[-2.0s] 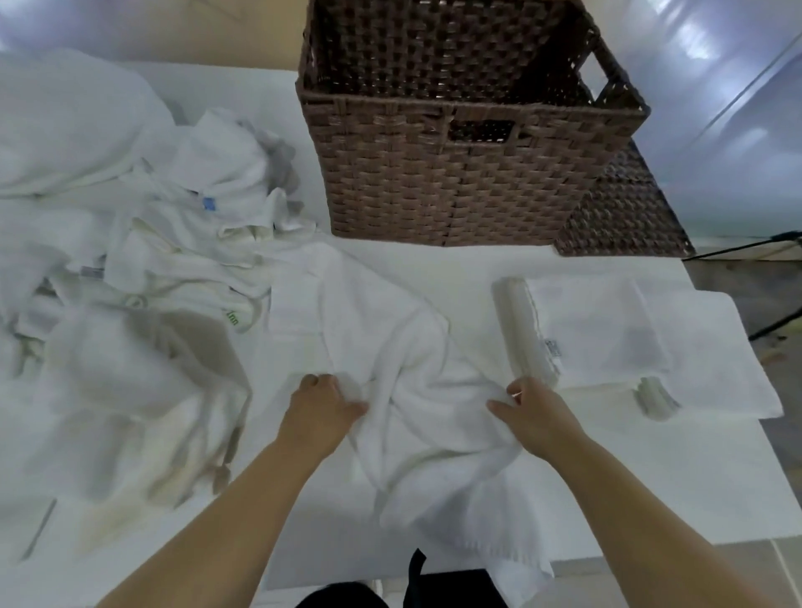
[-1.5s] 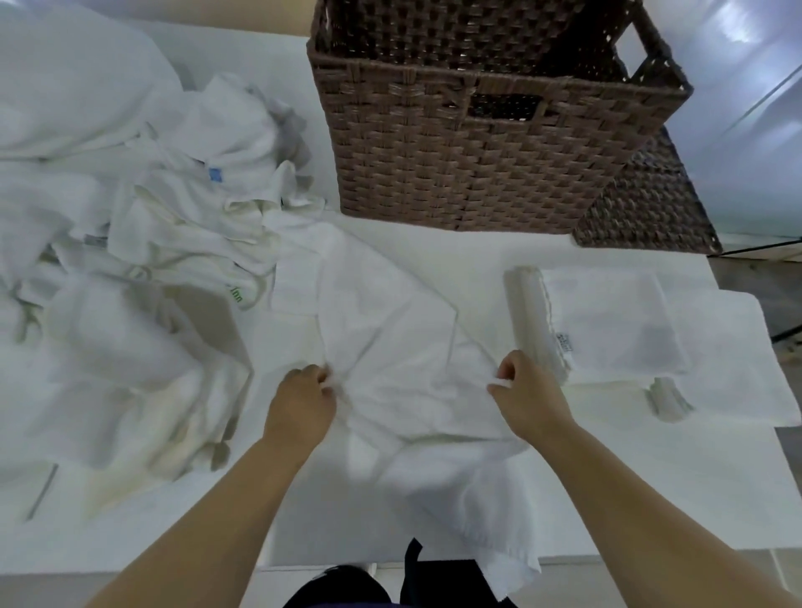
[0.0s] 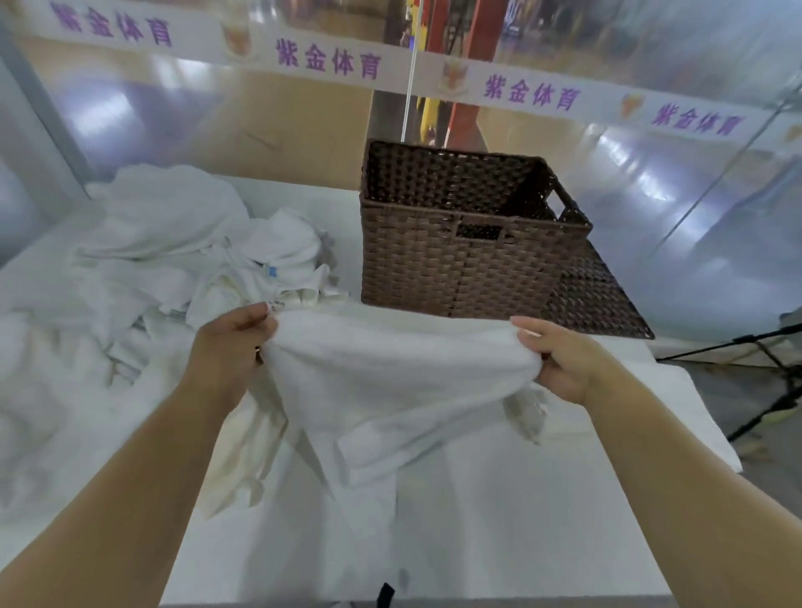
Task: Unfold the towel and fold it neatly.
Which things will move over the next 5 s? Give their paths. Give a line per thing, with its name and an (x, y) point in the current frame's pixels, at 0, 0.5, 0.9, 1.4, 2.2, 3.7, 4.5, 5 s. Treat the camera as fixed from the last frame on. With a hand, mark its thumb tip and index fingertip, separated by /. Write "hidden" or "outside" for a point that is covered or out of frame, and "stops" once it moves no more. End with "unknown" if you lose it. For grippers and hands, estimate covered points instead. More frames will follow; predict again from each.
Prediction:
white towel: (388, 382) (439, 363) (459, 463) outside (404, 482) (408, 441) (408, 451) (411, 433)
left hand: (273, 322)/(276, 305) (285, 304)/(266, 244) (268, 333)/(233, 366) (242, 471)/(239, 464) (289, 369)/(298, 375) (363, 548)/(365, 507) (324, 539)/(351, 505) (349, 382)/(357, 385)
right hand: (518, 335)/(507, 323) (594, 291)/(602, 247) (646, 359)/(663, 363) (663, 510)/(699, 526) (519, 387)/(527, 386) (462, 515)/(465, 482) (478, 476)/(469, 471) (524, 426)/(505, 427)

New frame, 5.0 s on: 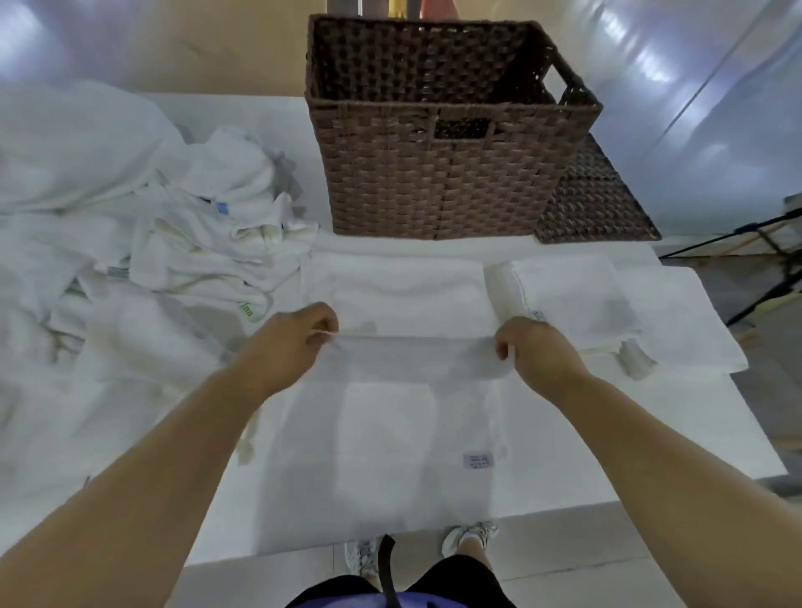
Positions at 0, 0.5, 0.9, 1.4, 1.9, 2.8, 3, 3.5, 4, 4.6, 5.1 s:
white towel: (401, 376) (400, 390) (398, 389) (395, 385) (396, 388) (406, 175) (407, 212) (394, 203) (390, 338) (399, 398) (394, 400)
left hand: (324, 330)/(334, 332) (285, 429)/(317, 439) (330, 472)/(324, 455) (330, 437)/(325, 441) (322, 449)/(320, 452) (253, 49)/(253, 61) (243, 97)/(243, 96) (231, 34)/(246, 32) (282, 351)/(285, 356) (313, 372)/(316, 374) (335, 441)/(335, 446)
right hand: (525, 354)/(504, 358) (512, 426)/(487, 423) (487, 485)/(478, 467) (443, 468)/(470, 442) (468, 427)/(475, 434) (560, 98)/(581, 90) (575, 131)/(597, 121) (563, 96)/(565, 64) (511, 344)/(519, 338) (469, 368)/(474, 367) (484, 469)/(488, 457)

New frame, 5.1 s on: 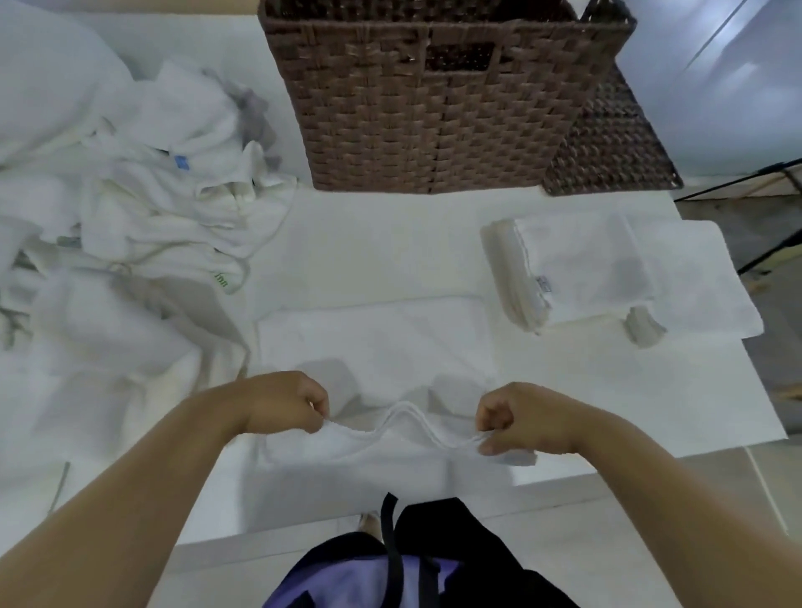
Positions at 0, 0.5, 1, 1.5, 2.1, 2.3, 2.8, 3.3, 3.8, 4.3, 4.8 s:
white towel: (382, 382) (390, 415) (388, 385) (383, 366) (383, 366) (383, 366) (383, 366) (390, 386) (388, 394) (369, 356) (358, 353)
left hand: (320, 428)/(320, 434) (356, 382)/(348, 344) (351, 341)/(335, 297) (353, 325)/(338, 282) (349, 374)/(339, 347) (361, 458)/(359, 422) (345, 537)/(372, 445) (370, 503)/(376, 468) (337, 437)/(331, 446) (310, 325)/(311, 316) (310, 301)/(305, 293)
right hand: (478, 454)/(482, 442) (467, 391)/(472, 356) (459, 314)/(469, 292) (425, 305)/(425, 264) (426, 355)/(441, 307) (446, 446)/(441, 406) (458, 462)/(454, 422) (480, 487)/(458, 457) (468, 396)/(470, 404) (426, 301)/(426, 304) (413, 275)/(418, 271)

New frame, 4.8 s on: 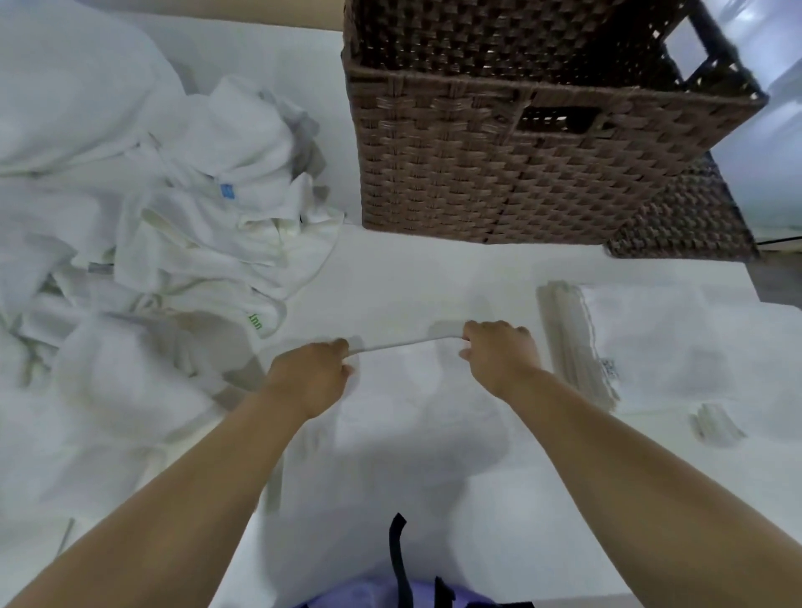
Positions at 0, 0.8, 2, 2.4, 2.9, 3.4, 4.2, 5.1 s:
white towel: (395, 420) (436, 389) (479, 404) (501, 414) (468, 437) (468, 435) (515, 432) outside
left hand: (349, 358)/(343, 345) (389, 381)/(370, 393) (428, 399)/(428, 346) (436, 372)/(432, 353) (422, 410)/(404, 364) (424, 417)/(391, 372) (462, 402)/(447, 353) (799, 356)/(795, 322)
right hand: (464, 340)/(468, 334) (485, 354)/(460, 315) (517, 428)/(526, 357) (540, 404)/(563, 380) (510, 426)/(536, 383) (506, 447)/(529, 386) (542, 424)/(549, 370) outside

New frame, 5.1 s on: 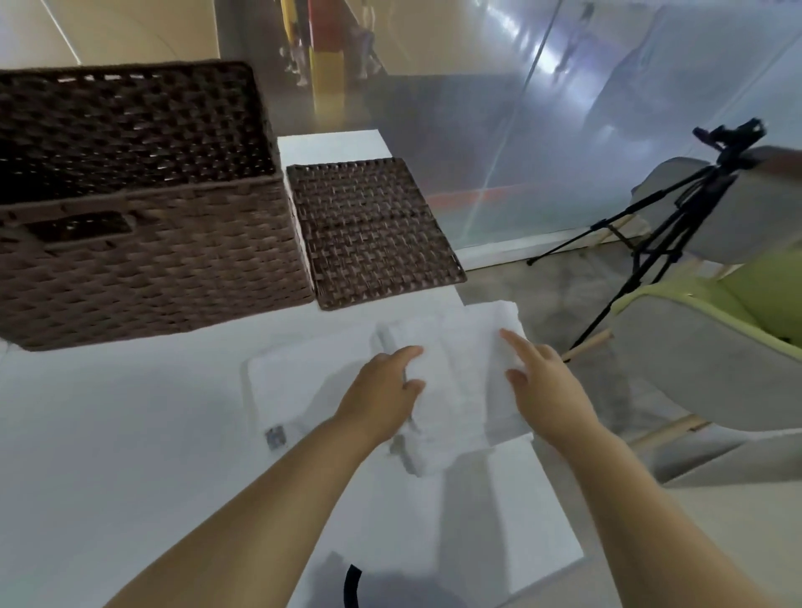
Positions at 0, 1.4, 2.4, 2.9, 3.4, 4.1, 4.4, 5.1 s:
white towel: (461, 382) (423, 398) stops
cream yellowed towel: outside outside outside outside (88, 505) (84, 531) (84, 539) (81, 562)
left hand: (421, 375)/(423, 343) outside outside outside outside outside outside outside
right hand: (511, 366)/(503, 327) (5, 600)/(35, 540) outside (2, 499)/(5, 472) outside outside outside outside

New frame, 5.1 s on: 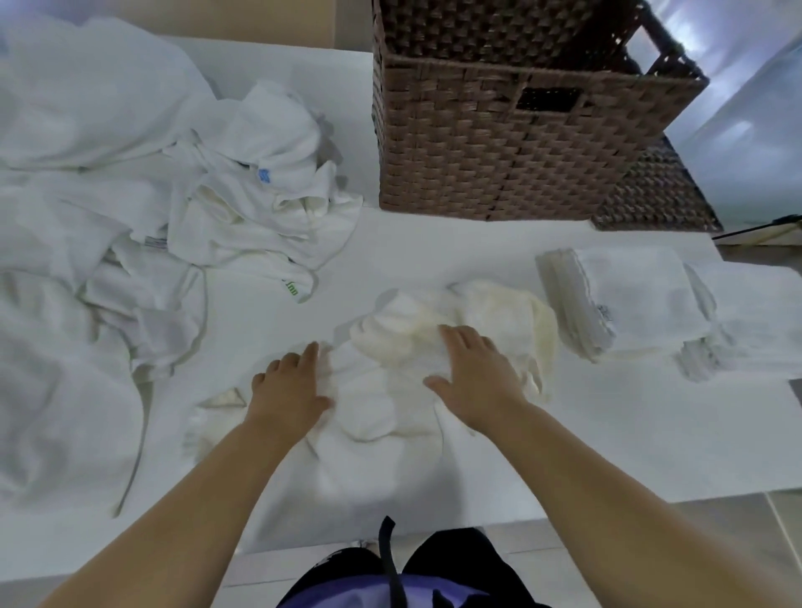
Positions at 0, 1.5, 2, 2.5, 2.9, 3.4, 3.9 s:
cream yellowed towel: (407, 376) (423, 384) (417, 355) (406, 348) (412, 338) (530, 408) (578, 531)
left hand: (331, 394)/(314, 343) (349, 342)/(316, 356) (322, 349)/(316, 355) (268, 288)/(244, 271) (172, 198)/(182, 186) (87, 154)/(85, 102) (142, 306)/(161, 251)
right hand: (428, 373)/(440, 326) (410, 275)/(410, 255) (389, 277)/(391, 280) (492, 209)/(488, 208) (626, 145)/(632, 146) outside outside

